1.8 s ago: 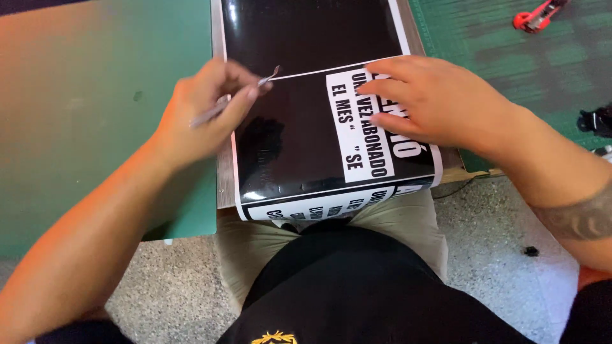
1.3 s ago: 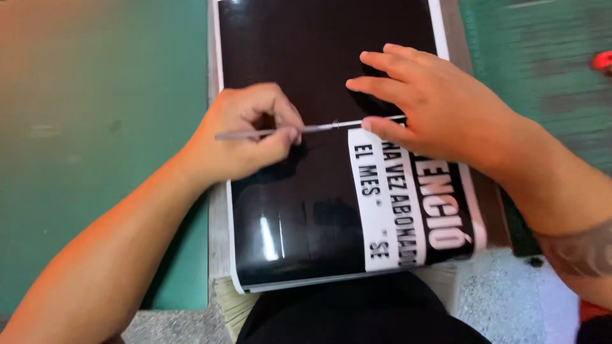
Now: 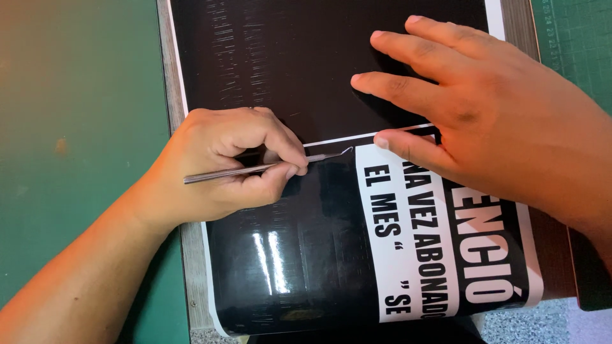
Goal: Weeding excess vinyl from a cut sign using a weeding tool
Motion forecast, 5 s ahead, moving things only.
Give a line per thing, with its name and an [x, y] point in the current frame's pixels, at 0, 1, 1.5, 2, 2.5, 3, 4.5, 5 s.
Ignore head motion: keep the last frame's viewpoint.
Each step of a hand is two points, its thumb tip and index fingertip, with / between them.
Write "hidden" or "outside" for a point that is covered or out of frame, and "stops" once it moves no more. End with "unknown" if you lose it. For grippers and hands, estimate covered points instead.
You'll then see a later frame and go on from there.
metal weeding hook tool: [268, 167] [266, 170] [240, 172] [238, 156] [248, 159] [246, 158] hidden hidden
strip of excess black vinyl: hidden hidden [353, 158] [342, 158] [349, 153] [342, 151] hidden hidden
left hand: [291, 166]/[296, 171] [287, 170]/[296, 171] [264, 166]/[270, 170] [257, 156]/[263, 161] [264, 158]/[269, 162] [262, 163]/[268, 166] unknown
right hand: [389, 141]/[362, 79] [390, 142]/[364, 79] [360, 155]/[366, 154] [359, 146]/[365, 153] [369, 138]/[370, 151] [364, 144]/[364, 149] unknown

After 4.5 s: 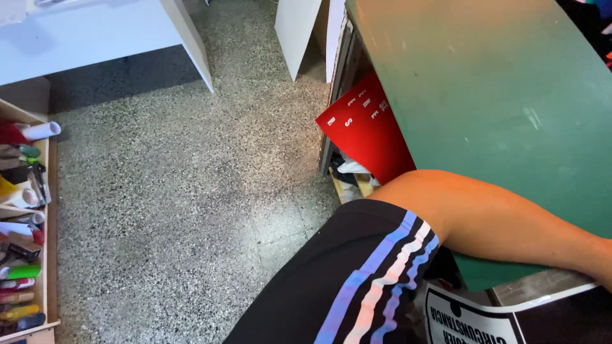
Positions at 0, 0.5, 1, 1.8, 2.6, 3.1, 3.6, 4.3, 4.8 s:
metal weeding hook tool: hidden hidden hidden [430, 177] [426, 190] [426, 192] [423, 194] [424, 193] [422, 189]
strip of excess black vinyl: hidden hidden hidden [487, 169] [489, 173] [491, 181] [490, 179] [500, 186] [487, 178]

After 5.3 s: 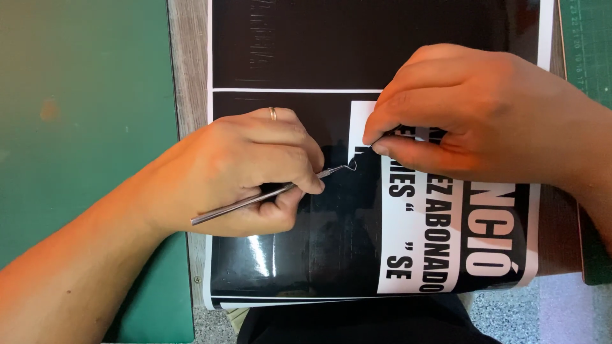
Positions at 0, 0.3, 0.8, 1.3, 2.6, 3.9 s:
metal weeding hook tool: [274, 193] [273, 197] [263, 209] [267, 209] [272, 207] [272, 191]
strip of excess black vinyl: [378, 140] [373, 146] [363, 137] [362, 137] [390, 166] [374, 130]
left hand: [292, 180]/[312, 192] [291, 179]/[312, 194] [276, 194]/[304, 205] [285, 191]/[307, 202] [292, 195]/[313, 207] [303, 186]/[316, 189]
right hand: [381, 149]/[372, 137] [379, 147]/[371, 137] [375, 146]/[357, 123] [377, 148]/[355, 122] [390, 185]/[379, 177] [394, 168]/[362, 126]

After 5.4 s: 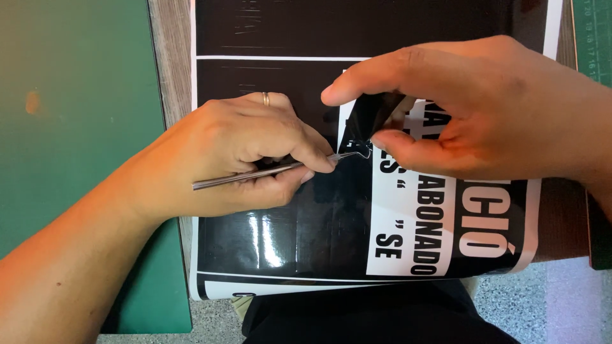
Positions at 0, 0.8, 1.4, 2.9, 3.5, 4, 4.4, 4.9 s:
metal weeding hook tool: [279, 169] [277, 169] [276, 169] [259, 201] stops
strip of excess black vinyl: [368, 117] [368, 123] [371, 112] [367, 123] [374, 138] [372, 130] stops
left hand: [312, 173]/[326, 169] [314, 168]/[325, 167] [311, 163]/[321, 166] [266, 183]/[297, 189] stops
right hand: [386, 141]/[341, 92] [385, 144]/[344, 102] [391, 134]/[350, 91] [358, 119]/[363, 116] [351, 139]/[367, 133] [361, 137]/[367, 120] [357, 133]/[368, 122] [359, 133]/[372, 123]

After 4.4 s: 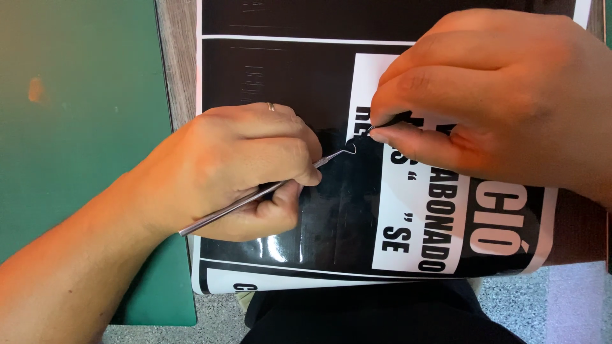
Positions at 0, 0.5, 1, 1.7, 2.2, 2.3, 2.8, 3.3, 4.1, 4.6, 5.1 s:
metal weeding hook tool: [268, 191] [268, 192] [262, 194] [262, 192] [264, 193] [263, 193] [265, 193] [264, 192] [266, 193] [267, 192] [281, 190]
strip of excess black vinyl: [387, 122] [389, 123] [392, 128] [394, 126] [395, 126] [395, 126] [392, 143] [373, 131] [378, 137] [383, 138] [380, 127]
left hand: [277, 169]/[305, 179] [277, 171]/[305, 180] [277, 175]/[302, 187] [270, 172]/[302, 184] [274, 174]/[301, 187] [274, 174]/[301, 188] [273, 173]/[302, 185] [273, 173]/[302, 185] [272, 173]/[299, 187] [275, 169]/[300, 186] [289, 160]/[318, 183]
right hand: [371, 124]/[383, 112] [372, 123]/[388, 113] [372, 127]/[391, 121] [374, 124]/[392, 119] [378, 124]/[395, 118] [378, 125]/[394, 118] [386, 131]/[403, 133] [384, 122]/[342, 107] [366, 133]/[370, 132] [370, 137]/[382, 138] [390, 126]/[369, 120]

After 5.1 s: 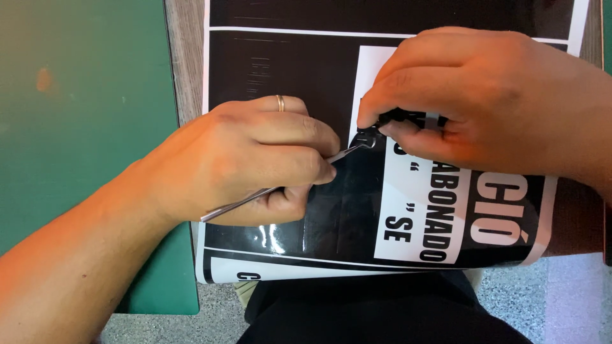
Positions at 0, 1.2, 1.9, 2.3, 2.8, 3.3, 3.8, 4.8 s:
metal weeding hook tool: [285, 183] [245, 170] [249, 170] [251, 174] [293, 157] stops
strip of excess black vinyl: [382, 122] [388, 137] [392, 144] [384, 126] [399, 110] [396, 115] stops
left hand: [293, 153]/[321, 176] [271, 165]/[291, 175] [275, 168]/[294, 176] [287, 170]/[297, 175] [322, 154]/[337, 157] [318, 147]/[334, 149] [315, 150]/[334, 154] [321, 156]/[339, 157]
right hand: [392, 122]/[372, 115] [387, 135]/[382, 129] [396, 128]/[408, 144] [395, 120]/[370, 124] [408, 117]/[361, 82] [412, 123]/[370, 91] [411, 124]/[376, 94] [410, 138]/[376, 88]

